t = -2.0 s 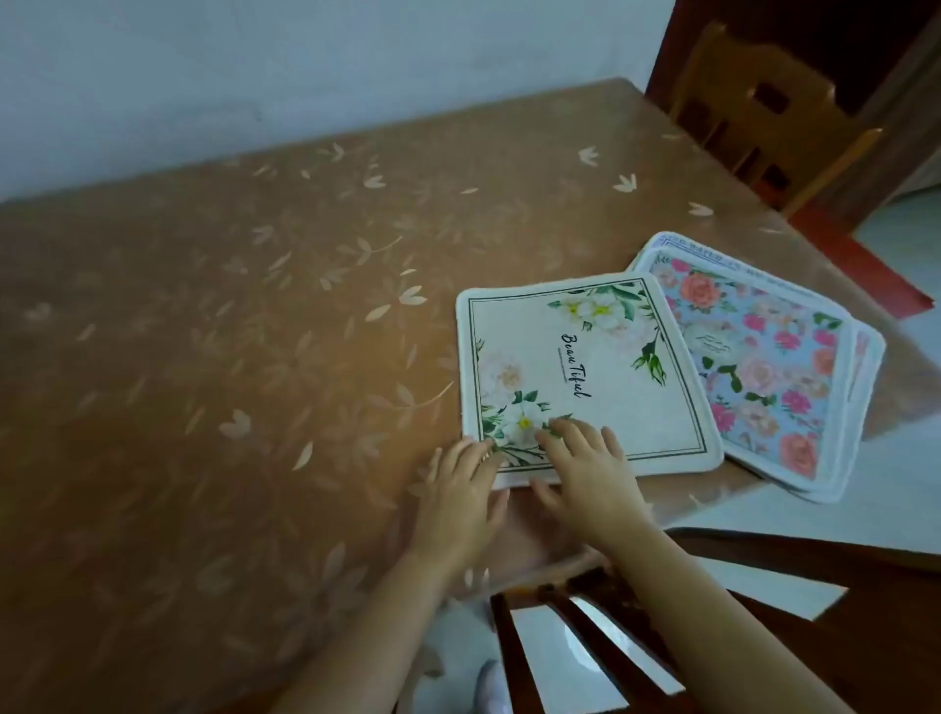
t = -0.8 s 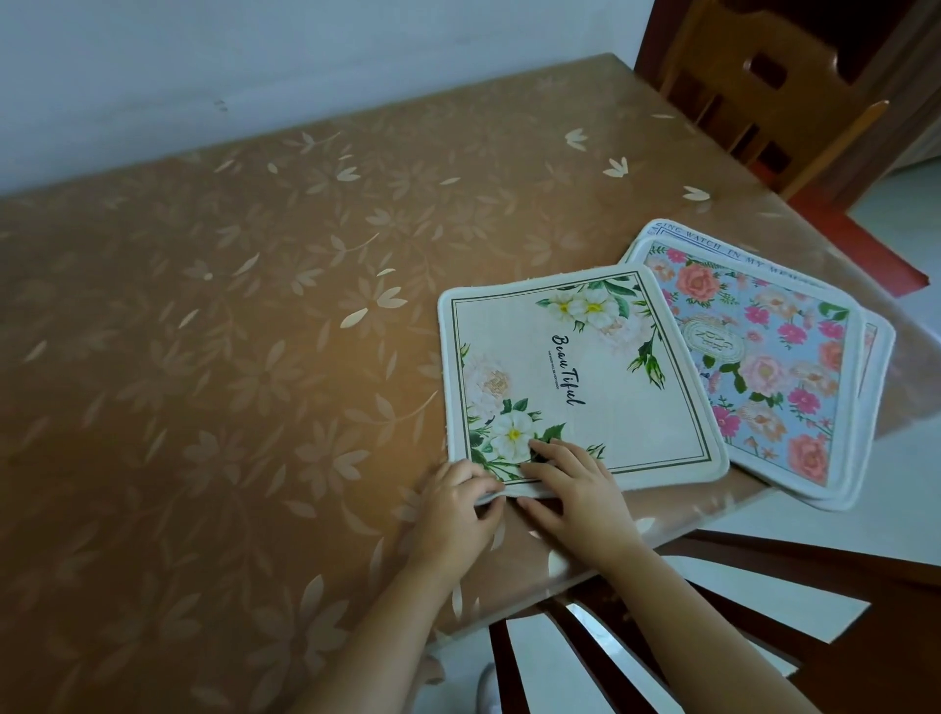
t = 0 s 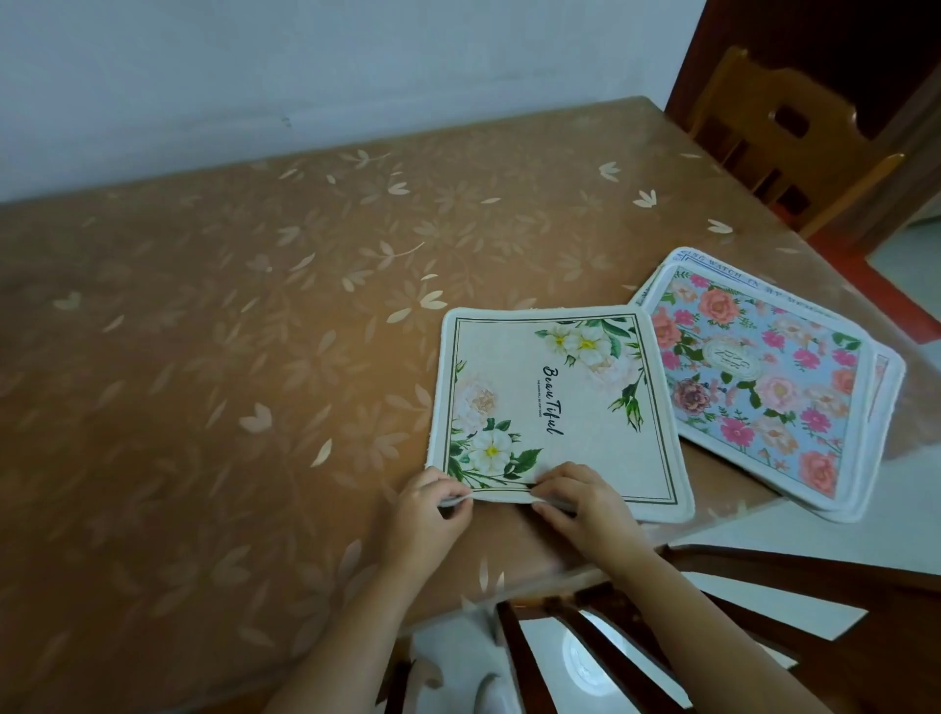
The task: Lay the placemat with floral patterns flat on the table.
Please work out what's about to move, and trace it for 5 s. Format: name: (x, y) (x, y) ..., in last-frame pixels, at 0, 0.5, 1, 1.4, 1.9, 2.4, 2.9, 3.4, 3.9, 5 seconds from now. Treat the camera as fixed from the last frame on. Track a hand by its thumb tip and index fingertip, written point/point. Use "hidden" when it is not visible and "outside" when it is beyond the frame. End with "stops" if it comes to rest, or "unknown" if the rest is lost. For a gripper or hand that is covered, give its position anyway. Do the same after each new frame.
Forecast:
white floral placemat with 'Beautiful' lettering: (556, 403) (434, 440) (270, 479) (155, 504) (125, 521) (122, 526) (127, 520) (119, 519) (106, 514) (154, 515)
left hand: (465, 498)/(469, 493) (345, 554)/(349, 549) (172, 611)/(176, 605) (55, 649)/(62, 639) (32, 678)/(24, 681) (43, 687)/(43, 669) (48, 678)/(42, 666) (35, 676)/(23, 680) (76, 681)/(60, 691) (140, 667)/(139, 637)
right hand: (535, 501)/(532, 489) (456, 538)/(453, 527) (321, 576)/(320, 567) (208, 603)/(212, 591) (181, 632)/(183, 617) (158, 657)/(164, 632) (154, 648)/(148, 634) (160, 646)/(158, 629) (188, 631)/(177, 614) (271, 634)/(259, 632)

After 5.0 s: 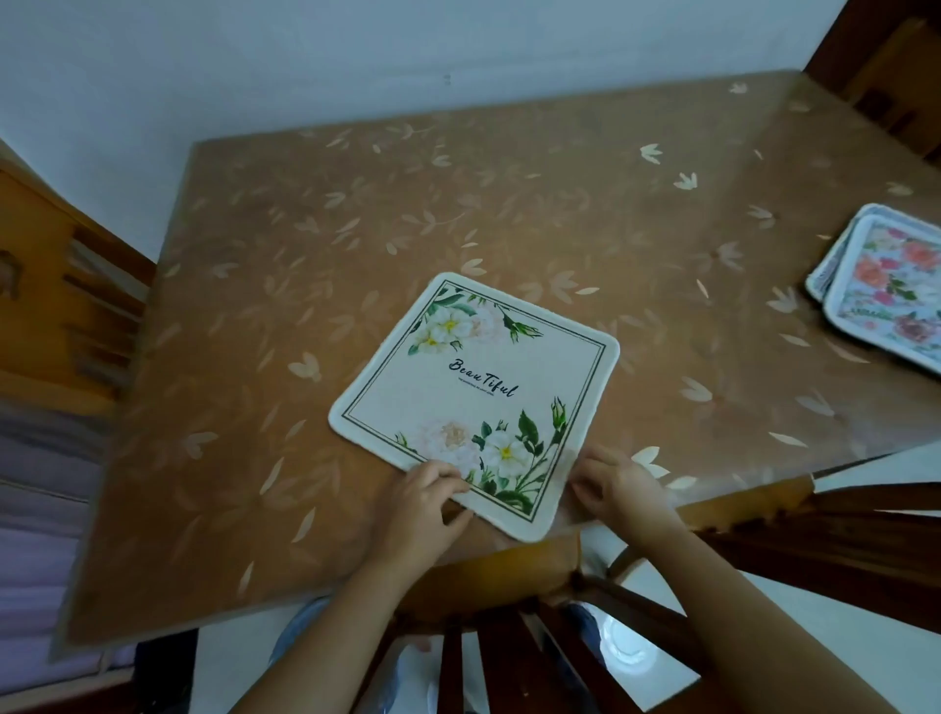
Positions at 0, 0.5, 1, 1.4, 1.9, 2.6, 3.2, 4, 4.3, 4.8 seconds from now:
white floral placemat with 'Beautiful' lettering: (479, 386) (478, 385) (479, 385) (479, 384) (502, 376) (451, 383) stops
left hand: (470, 509)/(468, 485) (448, 505)/(443, 489) (454, 510)/(446, 492) (453, 513)/(448, 493) (468, 485)/(474, 472) (443, 495)/(448, 487) (422, 499)/(422, 491) (422, 505)/(419, 496) (420, 502)/(417, 485) (402, 503)/(410, 495)
right hand: (581, 491)/(577, 486) (483, 520)/(490, 493) (513, 500)/(518, 496) (491, 520)/(498, 503) (568, 487)/(565, 482) (553, 475)/(552, 472) (557, 475)/(556, 469) (545, 475)/(547, 465) (550, 470)/(553, 467) (553, 474)/(556, 471)

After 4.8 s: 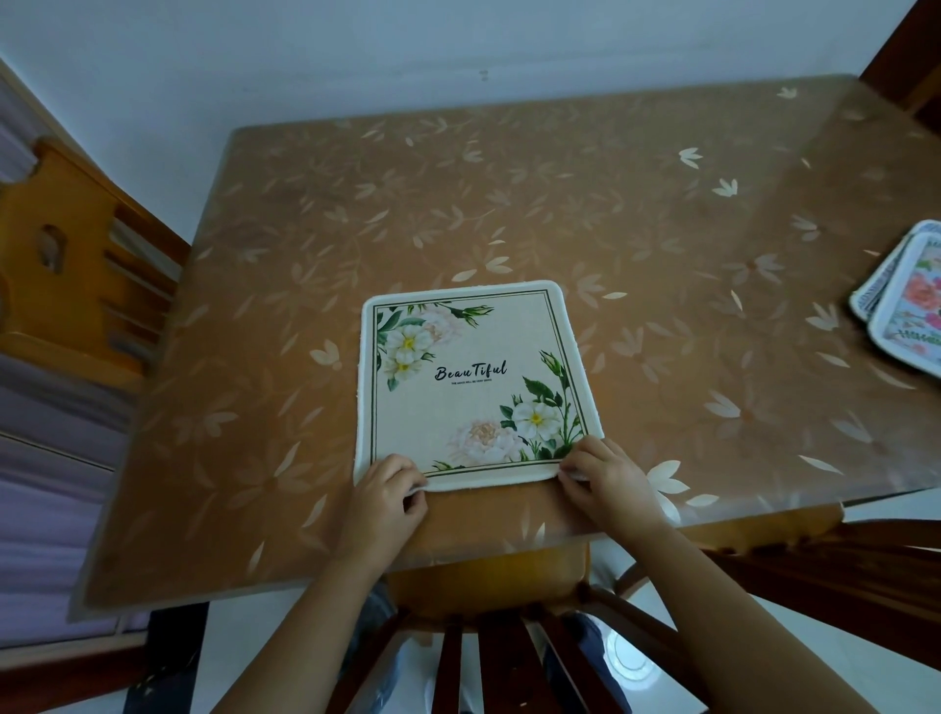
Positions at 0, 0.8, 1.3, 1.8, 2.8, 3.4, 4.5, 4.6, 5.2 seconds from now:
left hand: (413, 497)/(421, 489) (425, 514)/(420, 493) (424, 509)/(416, 491) (424, 509)/(419, 491) (415, 511)/(419, 498) (411, 511)/(415, 503) (580, 586)/(570, 524) (631, 620)/(624, 557) outside
right hand: (567, 480)/(571, 477) (566, 494)/(569, 474) (560, 490)/(565, 468) (560, 489)/(564, 468) (562, 491)/(565, 479) (571, 493)/(568, 484) (642, 571)/(647, 525) (693, 591)/(702, 540) outside

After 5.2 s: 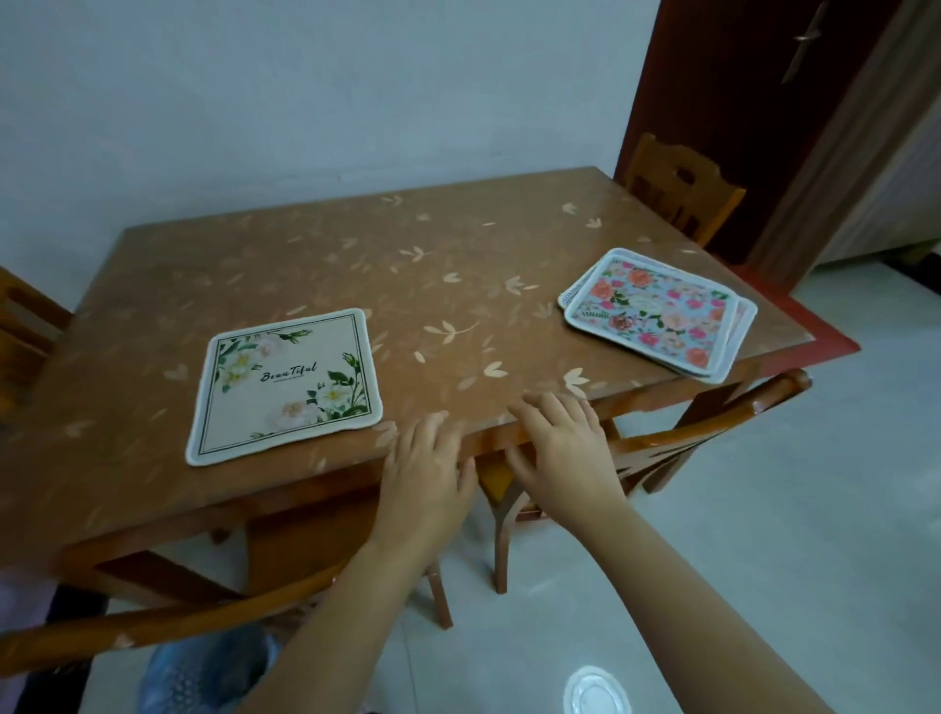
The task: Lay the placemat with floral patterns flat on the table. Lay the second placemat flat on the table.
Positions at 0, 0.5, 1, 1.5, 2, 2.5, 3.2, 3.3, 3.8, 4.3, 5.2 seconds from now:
left hand: (468, 450)/(463, 411) (283, 438)/(278, 418) (270, 431)/(268, 412) (242, 429)/(234, 408) (265, 421)/(251, 395) (278, 360)/(270, 337) (279, 423)/(253, 411) (284, 431)/(261, 426) (371, 406)/(353, 392) (542, 404)/(518, 379) (590, 314)/(579, 293)
right hand: (508, 435)/(509, 403) (354, 429)/(351, 398) (292, 422)/(295, 395) (324, 409)/(341, 377) (305, 417)/(320, 383) (285, 355)/(296, 330) (306, 403)/(321, 369) (306, 419)/(319, 383) (394, 418)/(399, 385) (573, 400)/(579, 365) (619, 311)/(624, 289)

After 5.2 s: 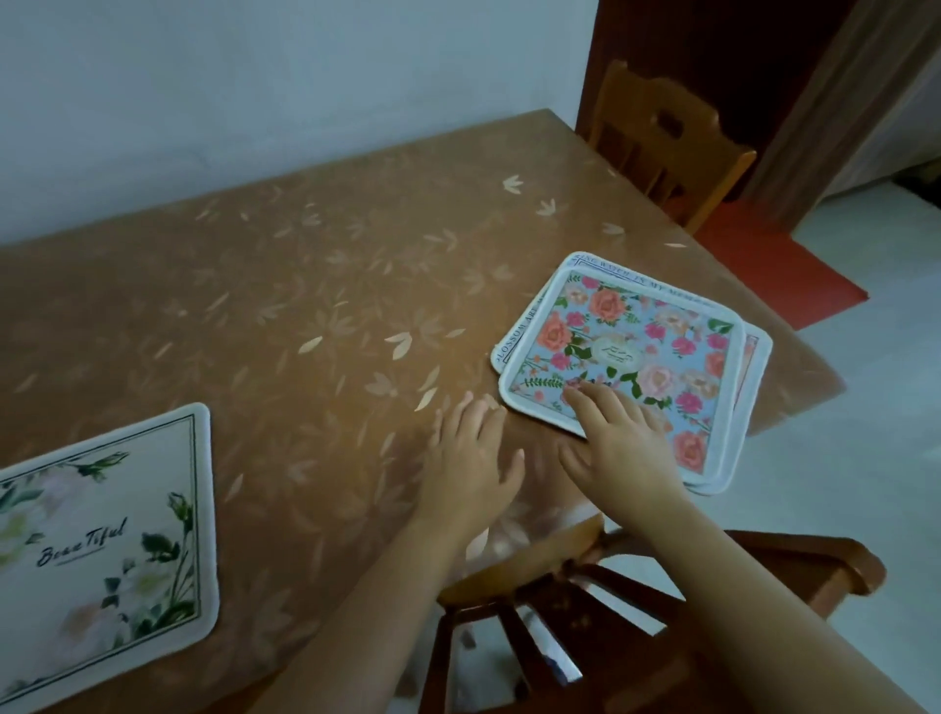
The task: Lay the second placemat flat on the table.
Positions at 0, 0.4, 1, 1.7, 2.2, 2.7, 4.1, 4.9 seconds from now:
light blue placemat with pink roses: (625, 358) (625, 358) (622, 356) (540, 371) (384, 413) (355, 441) (415, 436) (416, 429)
left hand: (518, 446)/(500, 401) (540, 424)/(532, 393) (546, 419)/(549, 401) (476, 447)/(476, 437) (366, 526)/(360, 514) (401, 533)/(397, 530) (441, 542)/(435, 525) (446, 542)/(432, 517)
right hand: (564, 438)/(572, 392) (566, 421)/(569, 382) (579, 432)/(583, 412) (526, 452)/(520, 436) (420, 492)/(411, 478) (418, 517)/(403, 507) (535, 499)/(524, 485) (529, 506)/(515, 477)

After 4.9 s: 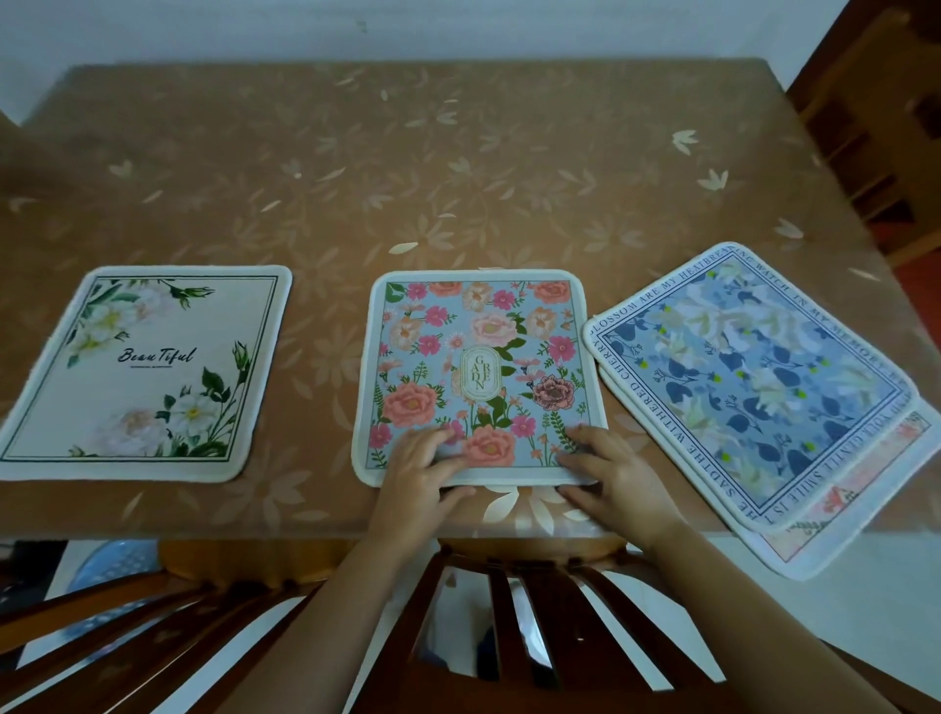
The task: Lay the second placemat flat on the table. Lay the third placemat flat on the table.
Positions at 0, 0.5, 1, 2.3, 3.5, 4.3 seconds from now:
left hand: (469, 494)/(464, 464) (452, 487)/(433, 437) (467, 448)/(450, 410) (447, 472)/(426, 440) (674, 637)/(679, 563) outside
right hand: (567, 496)/(565, 461) (547, 492)/(555, 448) (480, 435)/(490, 387) (536, 484)/(532, 440) (736, 666)/(765, 597) outside

